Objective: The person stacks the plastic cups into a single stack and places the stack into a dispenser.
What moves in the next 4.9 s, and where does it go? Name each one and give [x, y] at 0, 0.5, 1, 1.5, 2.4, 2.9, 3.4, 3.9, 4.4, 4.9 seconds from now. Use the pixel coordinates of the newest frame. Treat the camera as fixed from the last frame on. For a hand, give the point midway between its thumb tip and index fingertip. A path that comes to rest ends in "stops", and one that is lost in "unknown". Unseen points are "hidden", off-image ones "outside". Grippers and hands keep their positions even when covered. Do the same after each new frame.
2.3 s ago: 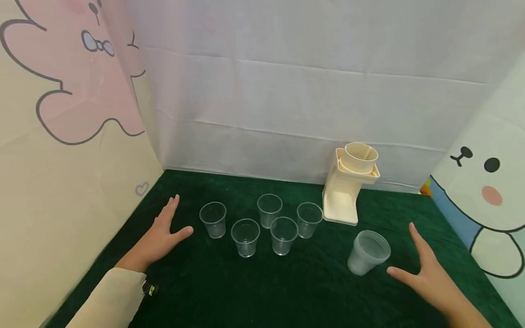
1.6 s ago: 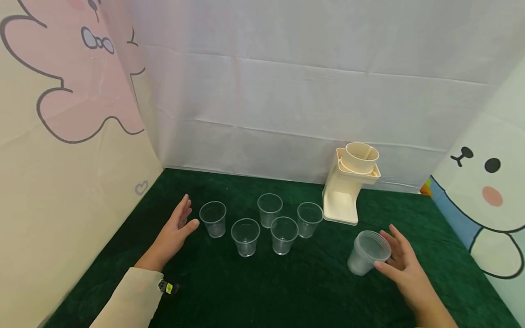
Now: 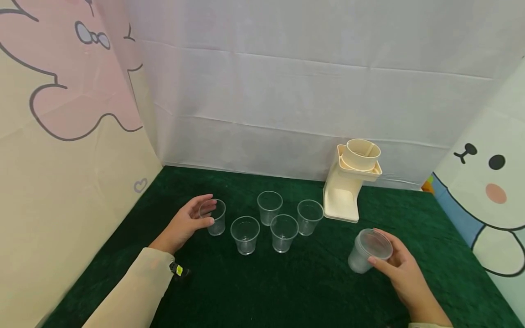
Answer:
clear plastic cup: [214, 217] [214, 217] [214, 216] [213, 206] [246, 193] [284, 194] [326, 204] [356, 217] [382, 221] [387, 222]
left hand: [210, 208] [211, 208] [211, 208] [210, 198] [242, 182] [285, 184] [330, 192] [360, 204] [387, 209] [392, 211]

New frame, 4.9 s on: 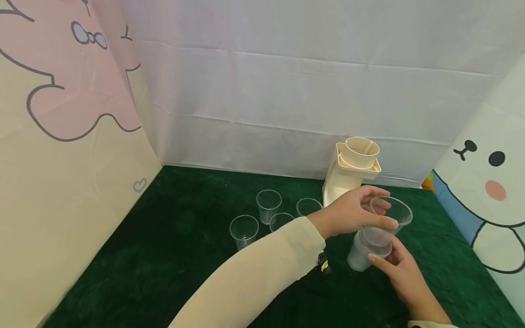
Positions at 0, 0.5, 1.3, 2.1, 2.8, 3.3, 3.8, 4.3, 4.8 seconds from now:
clear plastic cup: [386, 220] [382, 227] [375, 239] [371, 245] stops
left hand: [391, 209] [388, 218] [379, 229] [374, 233] [346, 239] [299, 242] [246, 230] [230, 223] [231, 221]

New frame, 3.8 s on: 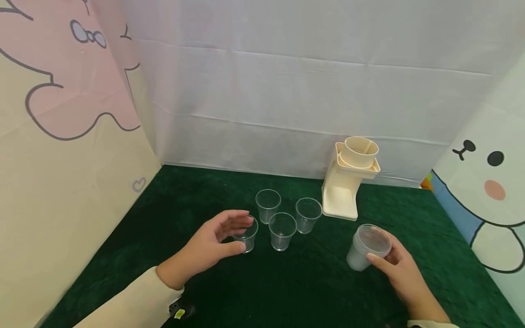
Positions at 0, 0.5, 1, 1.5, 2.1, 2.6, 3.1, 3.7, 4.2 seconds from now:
clear plastic cup: [244, 233] [244, 233] [244, 233] [244, 233] [245, 232] [245, 226] [247, 216] [260, 209] [276, 208]
left hand: [245, 230] [229, 222] [230, 220] [238, 226] [245, 227] [243, 222] [246, 212] [261, 205] [276, 205]

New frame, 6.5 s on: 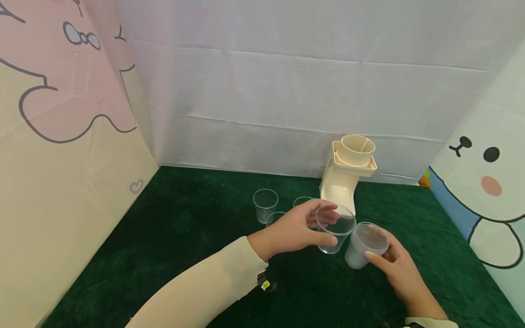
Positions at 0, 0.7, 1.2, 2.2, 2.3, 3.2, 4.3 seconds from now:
clear plastic cup: [333, 228] [349, 218] [357, 211] [380, 218] [381, 218] [378, 225] [372, 237]
left hand: [336, 222] [351, 212] [360, 206] [383, 212] [384, 212] [382, 220] [373, 233]

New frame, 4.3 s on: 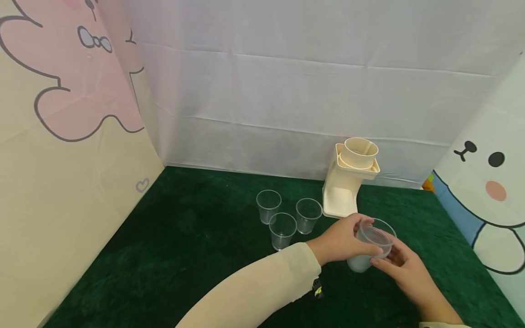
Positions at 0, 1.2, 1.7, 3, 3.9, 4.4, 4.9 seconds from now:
left hand: [375, 234] [367, 235] [355, 224] [275, 189] [258, 187] [264, 190] [267, 197]

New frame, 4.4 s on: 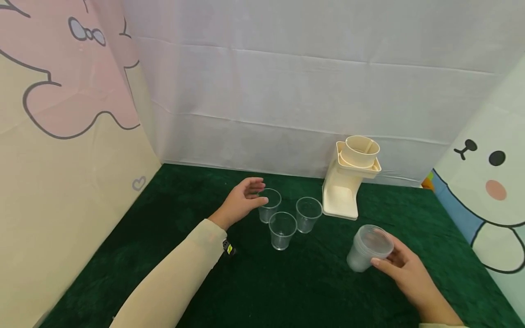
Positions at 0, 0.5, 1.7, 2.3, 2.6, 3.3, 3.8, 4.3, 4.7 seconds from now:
clear plastic cup: [269, 205] [269, 205] [267, 201] [265, 190] [267, 187] [287, 190] [306, 197] [324, 208] [344, 214]
left hand: [263, 189] [267, 196] [265, 195] [262, 182] [265, 179] [285, 180] [304, 187] [324, 197] [344, 202]

